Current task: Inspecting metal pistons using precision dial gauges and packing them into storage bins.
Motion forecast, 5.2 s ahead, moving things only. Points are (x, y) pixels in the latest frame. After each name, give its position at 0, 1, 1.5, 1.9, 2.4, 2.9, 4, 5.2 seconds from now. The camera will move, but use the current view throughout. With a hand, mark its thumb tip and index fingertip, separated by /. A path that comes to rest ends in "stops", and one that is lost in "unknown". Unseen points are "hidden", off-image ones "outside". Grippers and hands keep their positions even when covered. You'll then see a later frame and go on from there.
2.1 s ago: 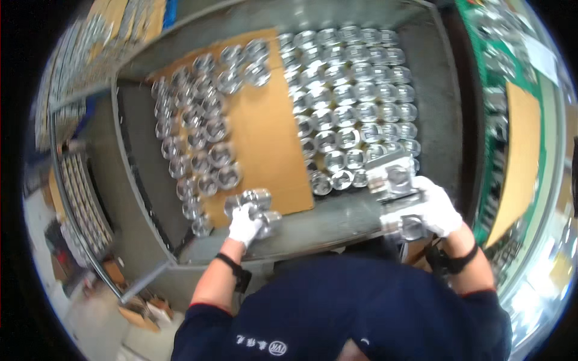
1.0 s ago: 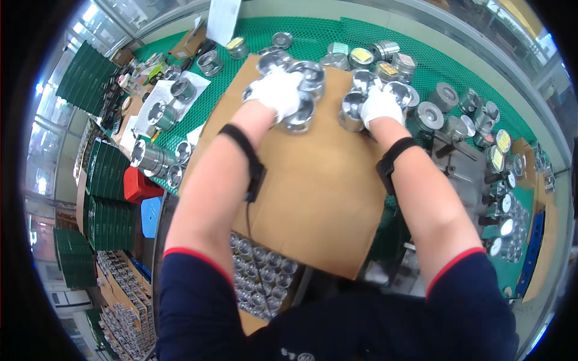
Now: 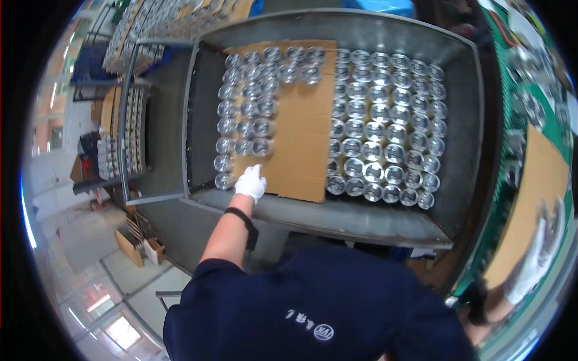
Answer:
bunch of metal pistons: (253, 138) (258, 141) (260, 143) (292, 161) (546, 182) (559, 190) hidden hidden
bunch of metal pistons: (258, 99) (271, 101) (336, 152) (557, 189) (566, 194) (566, 188) hidden hidden
bunch of metal pistons: (225, 155) (225, 155) (225, 155) hidden hidden hidden (235, 163) (241, 141)
bunch of metal pistons: (303, 65) (303, 65) (303, 65) (303, 65) (303, 65) (303, 65) (303, 65) (319, 69)
left hand: (267, 176)/(263, 162) (271, 150)/(273, 146) (272, 152)/(276, 146) (290, 163)/(291, 152) (529, 189)/(538, 182) (550, 197)/(553, 194) (235, 168)/(230, 172) (254, 138)/(245, 138)
right hand: (540, 223)/(553, 202) (284, 112)/(276, 107) (354, 169)/(353, 156) (542, 209)/(551, 189) (563, 195)/(563, 187) (562, 193)/(562, 183) (321, 117)/(313, 99) (305, 73)/(317, 63)

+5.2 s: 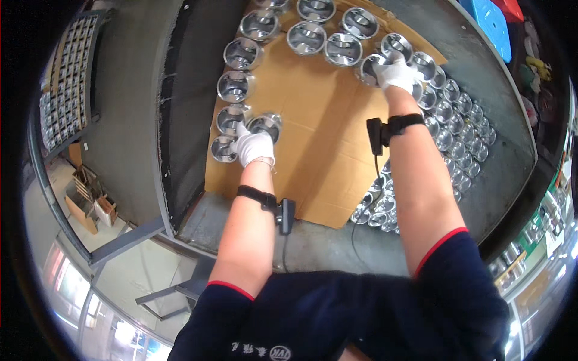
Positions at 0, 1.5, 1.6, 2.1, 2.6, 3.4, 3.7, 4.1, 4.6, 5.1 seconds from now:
bunch of metal pistons: (244, 134) (240, 148) (254, 157) (389, 240) (484, 304) (491, 293) stops
bunch of metal pistons: (399, 70) (380, 171) (389, 226) (467, 319) (464, 311) stops
left hand: (261, 128)/(244, 120) (256, 154)/(254, 138) (269, 159)/(272, 148) (382, 247)/(393, 239) (483, 307)/(485, 304) (482, 273)/(491, 267) (333, 172)/(336, 146) (233, 77)/(238, 54) (238, 73)/(241, 65) (241, 75)/(242, 65)
right hand: (377, 63)/(395, 55) (384, 178)/(382, 156) (385, 235)/(385, 211) (457, 326)/(469, 319) (456, 316)/(464, 310) (454, 347)/(468, 342) (448, 328)/(462, 318) (380, 195)/(387, 166) (316, 40)/(322, 20) (316, 40)/(320, 26)

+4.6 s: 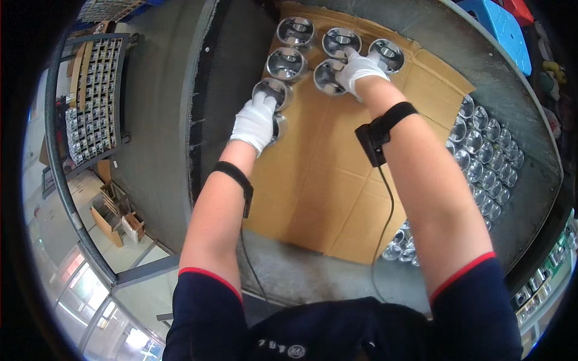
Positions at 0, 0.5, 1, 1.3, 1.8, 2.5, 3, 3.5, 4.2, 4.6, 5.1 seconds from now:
bunch of metal pistons: (278, 86) (281, 86) (315, 66) (319, 55) (315, 57) (359, 225) (393, 309) (504, 336) (511, 327) stops
bunch of metal pistons: (356, 63) (354, 68) (410, 149) (410, 153) (412, 155) (423, 299) (475, 358) (477, 342) stops
metal piston: hidden hidden hidden hidden hidden hidden hidden hidden outside (464, 352) (458, 353)
left hand: (268, 112)/(270, 103) (271, 114)/(271, 103) (330, 79)/(331, 74) (326, 64)/(332, 44) (319, 73)/(318, 45) (348, 229)/(360, 212) (379, 315)/(393, 303) (497, 337)/(506, 331) unknown
right hand: (345, 76)/(348, 53) (345, 77)/(347, 60) (405, 165)/(401, 153) (409, 168)/(402, 157) (408, 169)/(404, 161) (423, 309)/(433, 293) outside/(477, 359) (471, 347)/(472, 342) outside (452, 352)/(464, 350) (451, 352)/(462, 351)

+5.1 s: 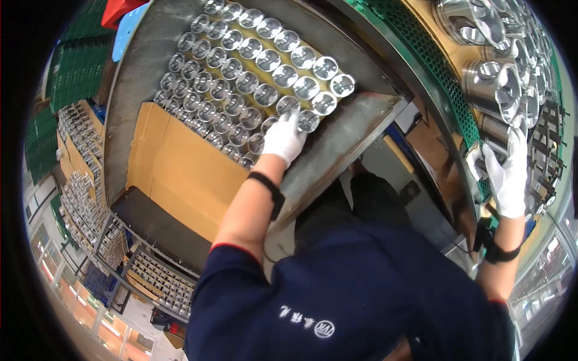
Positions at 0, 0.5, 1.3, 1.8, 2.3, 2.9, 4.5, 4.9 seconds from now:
bunch of metal pistons: (324, 86) (326, 89) (307, 102) outside hidden hidden hidden hidden
metal piston: (506, 135) (504, 159) (508, 134) (504, 135) (503, 132) (540, 251) (537, 207) (538, 207)
left hand: (302, 128)/(299, 112) (326, 100)/(330, 92) (278, 109)/(286, 102) outside unknown
right hand: (492, 148)/(508, 125) (489, 169)/(507, 143) (482, 152)/(493, 129) (479, 152)/(490, 133) (478, 153)/(492, 134) (521, 268)/(527, 228) (503, 221)/(512, 195) (505, 220)/(513, 194)

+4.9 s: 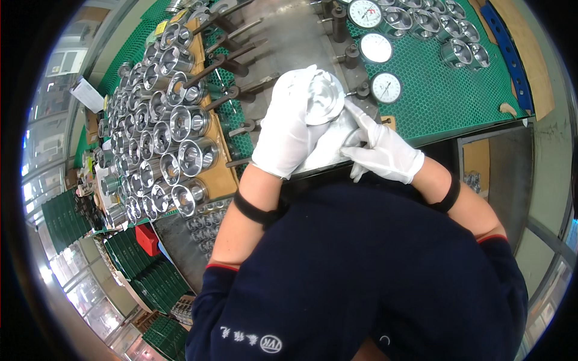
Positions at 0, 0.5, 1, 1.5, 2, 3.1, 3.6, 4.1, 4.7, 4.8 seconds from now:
metal piston: (321, 97) (425, 92) (431, 52) (436, 52) stops
metal piston: (189, 197) (189, 197) (183, 200) (318, 158) (325, 121) (319, 96) (463, 79) (404, 48) stops
metal piston: (197, 156) (197, 156) (197, 156) (197, 156) (197, 156) (197, 156) (192, 165) (188, 174) (325, 129) (325, 125)
left hand: (331, 115)/(316, 69) (251, 143)/(228, 109) (194, 195)/(185, 199) (290, 210)/(290, 168) (327, 140)/(311, 95) (336, 118)/(302, 68) (211, 129)/(203, 125) (189, 160)/(181, 166) (302, 147)/(290, 125) (322, 150)/(310, 98)
right hand: (348, 155)/(345, 106) (435, 96)/(417, 76) (431, 52)/(431, 48) (322, 194)/(307, 112) (349, 147)/(343, 95) (341, 149)/(348, 108) (466, 93)/(451, 73) (402, 60)/(412, 49) (337, 145)/(320, 92) (335, 140)/(320, 90)

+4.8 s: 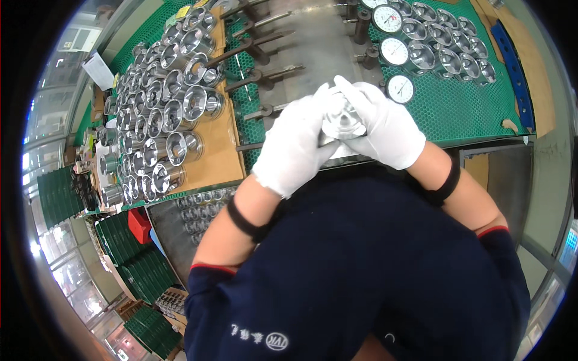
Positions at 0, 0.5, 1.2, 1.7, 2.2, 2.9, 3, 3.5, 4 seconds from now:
metal piston: (345, 114) (342, 93) (344, 87) (482, 98) (490, 91) (490, 99) stops
metal piston: (183, 147) (183, 147) (183, 147) (183, 147) (188, 168) (337, 123) (335, 111) (340, 91) (344, 89)
left hand: (336, 141)/(331, 89) (351, 118)/(347, 82) (349, 109)/(337, 69) (190, 141)/(163, 136) (179, 159)/(174, 156) (335, 137)/(329, 89) (342, 132)/(330, 81) (348, 111)/(334, 62) (348, 110)/(337, 69)
right hand: (348, 134)/(340, 84) (357, 143)/(363, 109) (356, 141)/(361, 105) (474, 103)/(476, 94) (484, 85)/(490, 81) (347, 136)/(341, 88) (357, 137)/(355, 91) (356, 140)/(359, 102) (355, 141)/(359, 105)

